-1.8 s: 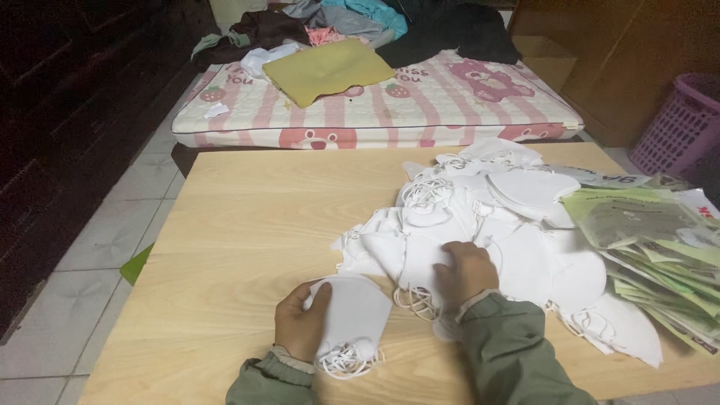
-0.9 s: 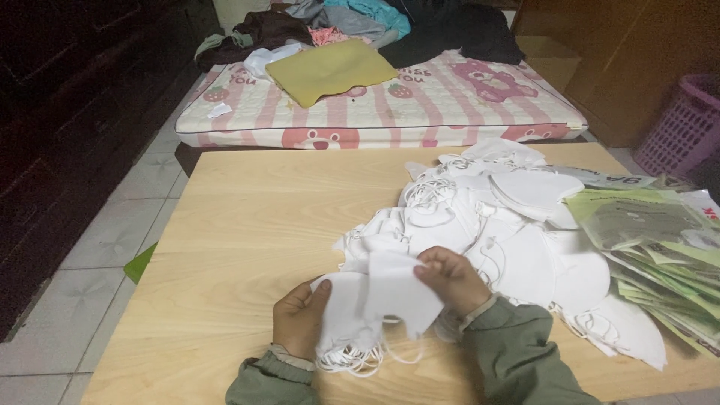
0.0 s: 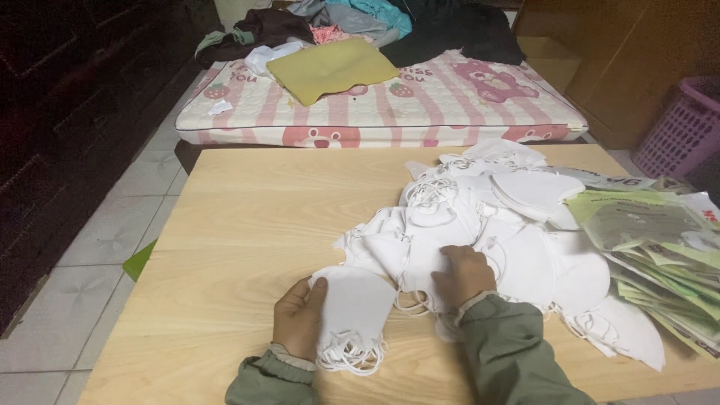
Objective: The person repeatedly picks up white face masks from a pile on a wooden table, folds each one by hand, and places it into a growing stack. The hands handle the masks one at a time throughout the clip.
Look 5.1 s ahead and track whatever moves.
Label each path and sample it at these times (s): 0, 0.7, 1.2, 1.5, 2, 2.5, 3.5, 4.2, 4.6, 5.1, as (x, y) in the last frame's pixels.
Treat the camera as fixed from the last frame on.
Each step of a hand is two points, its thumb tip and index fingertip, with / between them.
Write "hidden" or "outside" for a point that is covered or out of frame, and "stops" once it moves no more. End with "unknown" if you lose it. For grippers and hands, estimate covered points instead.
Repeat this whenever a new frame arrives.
white face mask: (428, 264) (434, 264) (381, 303) (375, 310) (353, 300) (346, 285) hidden hidden hidden hidden
white face mask: hidden hidden hidden hidden (433, 257) (402, 240) (370, 291) (352, 301) (353, 301) hidden
left hand: (323, 281)/(332, 275) (325, 280)/(333, 276) (333, 283)/(344, 279) (342, 290)/(349, 279) (315, 282)/(322, 271) (306, 278)/(312, 273) (306, 275)/(320, 271) (321, 289)/(327, 273) (324, 290)/(332, 280) (329, 284)/(334, 279)
right hand: (437, 274)/(442, 250) (448, 248)/(450, 247) (396, 274)/(396, 268) (381, 279)/(382, 276) (386, 290)/(385, 280) (434, 248)/(437, 244) (403, 274)/(403, 269) (433, 267)/(437, 250) (446, 267)/(449, 267) (437, 255)/(428, 243)

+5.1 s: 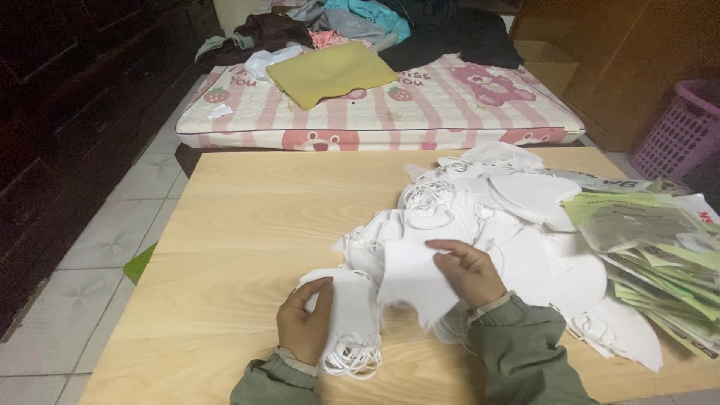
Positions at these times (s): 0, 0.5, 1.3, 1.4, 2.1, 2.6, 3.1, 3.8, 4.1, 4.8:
white face mask: (419, 279) (409, 288) (346, 331) (346, 331) (351, 307) hidden hidden hidden hidden hidden
white face mask: hidden hidden hidden hidden (421, 289) (356, 308) (336, 296) hidden hidden hidden
white face mask: hidden hidden hidden hidden hidden hidden (373, 266) (367, 282) (353, 301) hidden
left hand: (327, 286)/(332, 282) (328, 287)/(332, 282) (314, 274)/(347, 286) (314, 274)/(350, 287) (319, 279)/(335, 281) (327, 285)/(336, 286) (300, 285)/(303, 279) (304, 274)/(329, 281) (295, 269)/(339, 287) (330, 286)/(333, 289)
right hand: (436, 257)/(427, 246) (427, 269)/(417, 261) (355, 328)/(359, 269) (345, 339)/(349, 274) (420, 260)/(411, 253) (381, 281)/(371, 259) (394, 276)/(387, 269) (401, 275)/(392, 264) (393, 289)/(379, 284) (387, 281)/(385, 272)

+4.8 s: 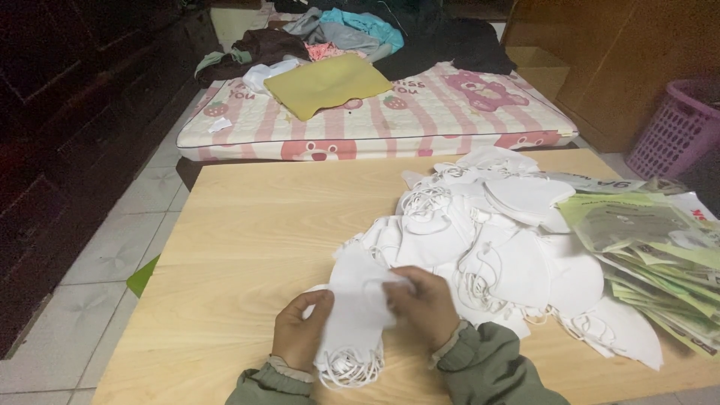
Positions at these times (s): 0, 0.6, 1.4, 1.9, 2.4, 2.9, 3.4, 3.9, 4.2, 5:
stack of white face masks: (350, 335) (341, 319) (342, 319) (343, 326) (350, 329) (347, 328) (341, 319) (354, 328) (349, 332) (348, 325)
white face mask: (362, 292) (338, 301) (338, 303) hidden hidden hidden hidden hidden hidden hidden
white face mask: hidden hidden (388, 274) (366, 274) (350, 313) (343, 308) hidden hidden hidden hidden
white face mask: hidden hidden hidden hidden (428, 246) (423, 244) (420, 244) (361, 310) (351, 316) (347, 307)
left hand: (330, 294)/(332, 297) (307, 294)/(309, 287) (307, 295)/(313, 287) (291, 276)/(328, 290) (321, 299)/(326, 297) (319, 297)/(326, 294) (305, 288)/(300, 272) (318, 275)/(342, 278) (309, 279)/(328, 279) (318, 292)/(302, 263)
right hand: (386, 288)/(384, 279) (385, 295)/(379, 280) (419, 261)/(418, 261) (398, 281)/(394, 281) (420, 274)/(408, 264) (447, 264)/(435, 242) (450, 234)/(452, 217) (380, 281)/(374, 275) (375, 303)/(373, 281) (402, 275)/(398, 266)

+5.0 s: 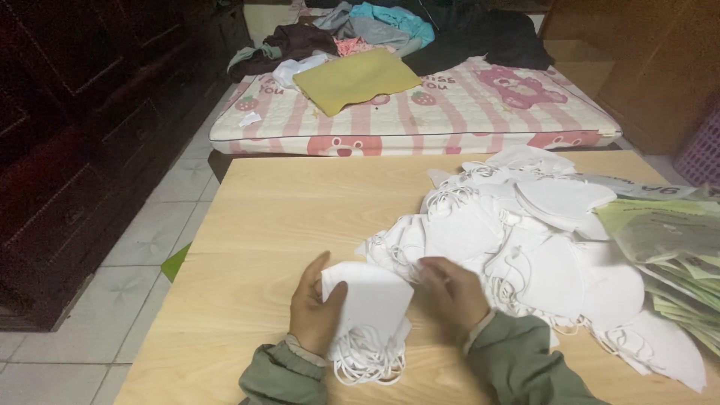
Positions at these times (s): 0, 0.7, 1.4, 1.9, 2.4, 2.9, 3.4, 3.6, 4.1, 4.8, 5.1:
stack of white face masks: (369, 317) (366, 316) (370, 335) (364, 325) (368, 324) (367, 316) (371, 320) stops
white face mask: (459, 234) (446, 236) (379, 314) (386, 290) (373, 303) (367, 294) hidden hidden hidden hidden hidden
white face mask: hidden hidden hidden hidden (459, 228) (459, 228) (452, 227) (451, 227) (449, 229) (374, 313) (372, 308)
left hand: (341, 283)/(326, 254) (332, 279)/(337, 266) (353, 280)/(360, 277) (326, 271)/(333, 271) (344, 279)/(344, 276) (334, 276)/(333, 270) (339, 282)/(346, 274) (339, 283)/(347, 276) (341, 283)/(350, 276) (348, 284)/(353, 291) (346, 286)/(349, 288)
right hand: (425, 272)/(420, 262) (476, 241)/(469, 228) (404, 284)/(393, 286) (434, 272)/(431, 268) (414, 275)/(409, 276) (476, 252)/(470, 237) (477, 253)/(463, 233) (479, 253)/(464, 230) (472, 240)/(462, 231) (396, 278)/(391, 289) (446, 288)/(445, 236)

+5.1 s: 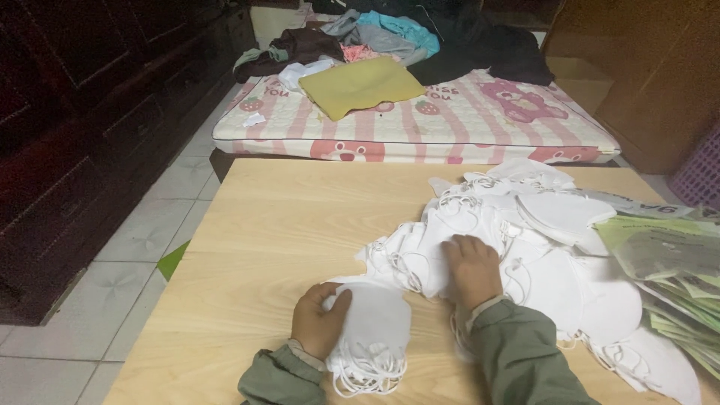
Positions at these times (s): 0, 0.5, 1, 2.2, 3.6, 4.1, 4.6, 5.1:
white face mask: (450, 240) (450, 235) (414, 297) (378, 305) hidden hidden hidden hidden
white face mask: hidden hidden (461, 232) (458, 235) (443, 281) (384, 309) (377, 313) (376, 314)
left hand: (346, 291)/(349, 293) (341, 283)/(345, 279) (345, 283)/(351, 278) (348, 284)/(353, 291) (339, 283)/(349, 296) (354, 287)/(361, 295) (355, 288)/(360, 281) (351, 294)/(353, 274)
right hand: (445, 296)/(446, 244) (468, 247)/(458, 236) (428, 266)/(419, 277) (471, 279)/(464, 259) (463, 263)/(447, 245) (400, 282)/(400, 284) (399, 283)/(396, 289) (483, 267)/(471, 253)

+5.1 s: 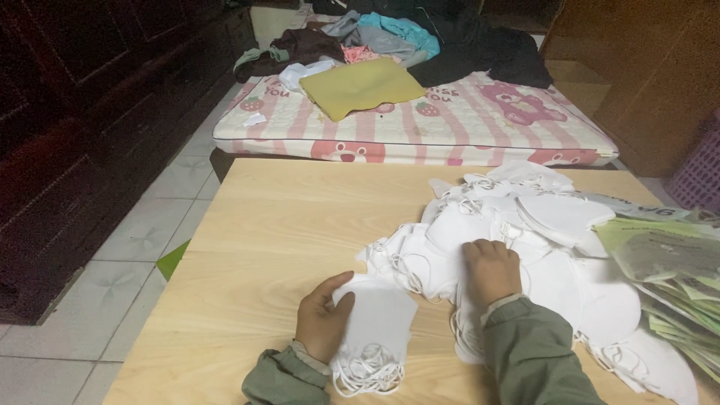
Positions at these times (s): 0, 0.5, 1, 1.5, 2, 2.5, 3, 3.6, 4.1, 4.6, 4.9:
white face mask: (459, 233) (453, 233) (380, 312) (377, 315) hidden hidden hidden hidden hidden hidden hidden
white face mask: hidden hidden (462, 238) (457, 237) (451, 239) (388, 303) (375, 313) hidden hidden hidden hidden
white face mask: hidden hidden hidden hidden hidden (464, 237) (459, 231) (461, 217) (400, 293) (404, 286) (380, 299)
left hand: (350, 295)/(352, 275) (350, 291)/(353, 276) (349, 278)/(356, 280) (352, 296)/(351, 277) (351, 294)/(359, 286) (340, 272)/(359, 285) (348, 290)/(352, 296) (341, 281)/(347, 276) (345, 282)/(353, 287) (343, 280)/(347, 289) (346, 280)/(355, 288)
right hand: (481, 269)/(470, 255) (483, 235)/(479, 229) (405, 282)/(405, 288) (473, 278)/(466, 248) (481, 246)/(473, 233) (417, 278)/(409, 285) (470, 281)/(465, 249) (490, 229)/(485, 222) (420, 271)/(418, 271) (426, 267)/(422, 265) (405, 276)/(399, 282)

